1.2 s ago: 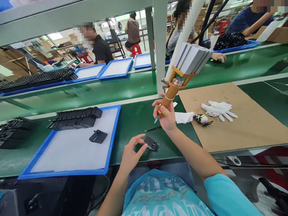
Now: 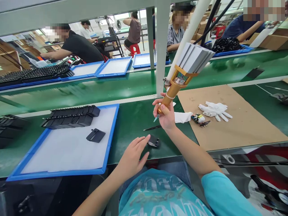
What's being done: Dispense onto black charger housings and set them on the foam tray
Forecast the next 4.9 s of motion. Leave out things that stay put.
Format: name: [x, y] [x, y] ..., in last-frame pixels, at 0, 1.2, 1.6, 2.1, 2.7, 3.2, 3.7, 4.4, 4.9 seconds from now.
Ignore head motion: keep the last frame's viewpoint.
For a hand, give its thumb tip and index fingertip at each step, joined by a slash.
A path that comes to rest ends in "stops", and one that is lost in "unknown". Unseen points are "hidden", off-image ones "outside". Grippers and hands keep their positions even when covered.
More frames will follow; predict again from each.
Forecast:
gold glue dispenser: [176, 86] [173, 91] [175, 89] [161, 92] [147, 96] [162, 89] [177, 75] [170, 70] [170, 70]
black tweezers: [152, 128] [152, 128] [152, 128] [152, 128] [152, 128] [152, 128] [152, 128] [150, 118] [160, 138]
black charger housing: [153, 142] [143, 136] [143, 135] [141, 135] [141, 137] [138, 135] stops
left hand: [146, 151]/[151, 135] [147, 139]/[143, 132] [148, 138]/[144, 131] [148, 136]/[145, 130] [150, 137]/[146, 129] [144, 137]/[140, 129] [142, 137]/[141, 129] [141, 138]/[139, 131] [143, 138]/[140, 131]
right hand: [161, 104]/[163, 93] [162, 114]/[156, 105] [164, 112]/[157, 107] [161, 113]/[156, 105] [157, 115]/[150, 108] [160, 107]/[163, 99] [166, 104]/[178, 88] [153, 124]/[147, 119] [150, 137]/[143, 136]

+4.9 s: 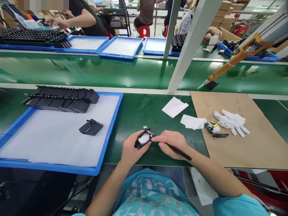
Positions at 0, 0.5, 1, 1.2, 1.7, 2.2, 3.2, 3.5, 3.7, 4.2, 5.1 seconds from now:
black tweezers: [175, 149] [171, 153] [170, 153] [170, 155] [170, 157] [167, 157] [176, 150] [175, 151] [175, 151] [175, 150] [165, 126]
black charger housing: [144, 139] [146, 141] [146, 141] [147, 141] [146, 141] [147, 142] [147, 142] [148, 144] [148, 144] [148, 144] [147, 134]
left hand: [148, 141]/[145, 132] [150, 142]/[148, 133] [150, 142]/[148, 133] [150, 143]/[148, 134] [149, 143]/[147, 133] [150, 144]/[149, 135] [151, 144]/[149, 134] [152, 147]/[152, 136] [152, 148]/[153, 137] [152, 147]/[152, 136] [151, 136]/[154, 127]
right hand: [160, 145]/[153, 143] [157, 146]/[156, 149] [158, 145]/[156, 147] [158, 148]/[155, 150] [157, 152]/[153, 153] [156, 151]/[153, 153] [165, 148]/[160, 147] [166, 151]/[159, 150] [166, 151]/[160, 150] [163, 149]/[159, 148] [161, 121]/[159, 118]

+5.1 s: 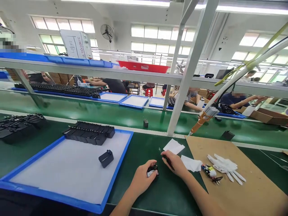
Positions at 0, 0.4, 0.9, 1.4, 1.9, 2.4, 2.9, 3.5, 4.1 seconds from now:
black tweezers: [167, 160] [165, 169] [162, 167] stops
black charger housing: [152, 170] [154, 171] [157, 175] hidden hidden hidden [102, 155] [118, 130] hidden
black charger housing: [106, 158] [106, 158] [106, 158] [106, 158] [106, 158] [111, 158] [110, 154] [122, 130] [121, 132]
black charger housing: [146, 124] [146, 124] [146, 124] [133, 122] [164, 142] [163, 149] [162, 150] [161, 149] hidden
left hand: [156, 172]/[158, 163] [159, 173]/[161, 165] [160, 176]/[161, 174] unknown
right hand: [164, 158]/[161, 156] [165, 161]/[158, 158] [148, 137]/[147, 131] [129, 123]/[131, 120] [160, 144]/[158, 138] [162, 149]/[159, 141] stops

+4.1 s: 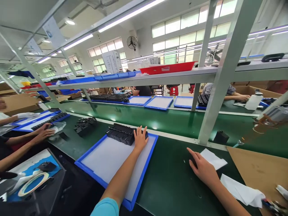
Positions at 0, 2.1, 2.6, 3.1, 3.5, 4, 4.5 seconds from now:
black charger housing: [220, 137] [220, 137] [179, 126] [176, 145] [170, 169] [168, 174] [172, 176]
right hand: [191, 159]/[187, 148] [183, 127]/[185, 121] [178, 128]/[180, 126] [174, 151]/[173, 141] [177, 170]/[176, 158] [264, 142]/[281, 132] unknown

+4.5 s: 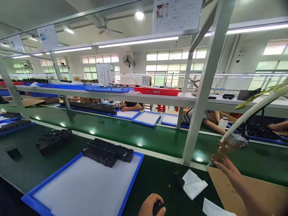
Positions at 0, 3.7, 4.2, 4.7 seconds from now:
gold glue dispenser: hidden [213, 185] [217, 185] [220, 185]

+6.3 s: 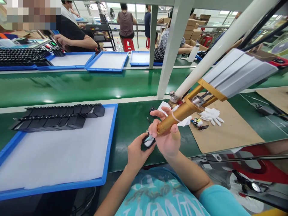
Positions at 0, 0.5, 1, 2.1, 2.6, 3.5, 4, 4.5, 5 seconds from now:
gold glue dispenser: [189, 107] [189, 108] [193, 102] [195, 102] [192, 104] [191, 104] [190, 103] [188, 103] [186, 105]
black charger housing: [154, 112] [154, 112] [154, 112] [154, 112] [154, 112] [135, 137] [138, 136] [139, 139] [140, 142]
black charger housing: [148, 140] [146, 140] [144, 138] [108, 137] [91, 138] stops
left hand: [152, 143]/[148, 134] [149, 142]/[146, 134] [143, 133]/[146, 129] [111, 134]/[107, 128] [125, 121]/[117, 107] [140, 138]/[137, 123] [141, 135]/[137, 123] [140, 137]/[141, 129] [142, 146]/[139, 135]
right hand: [174, 124]/[163, 111] [182, 123]/[168, 110] [184, 116]/[175, 108] [188, 115]/[183, 107] [186, 115]/[183, 107] [183, 118]/[180, 110] [180, 116]/[177, 108] [176, 117]/[174, 109] [181, 117]/[164, 107]

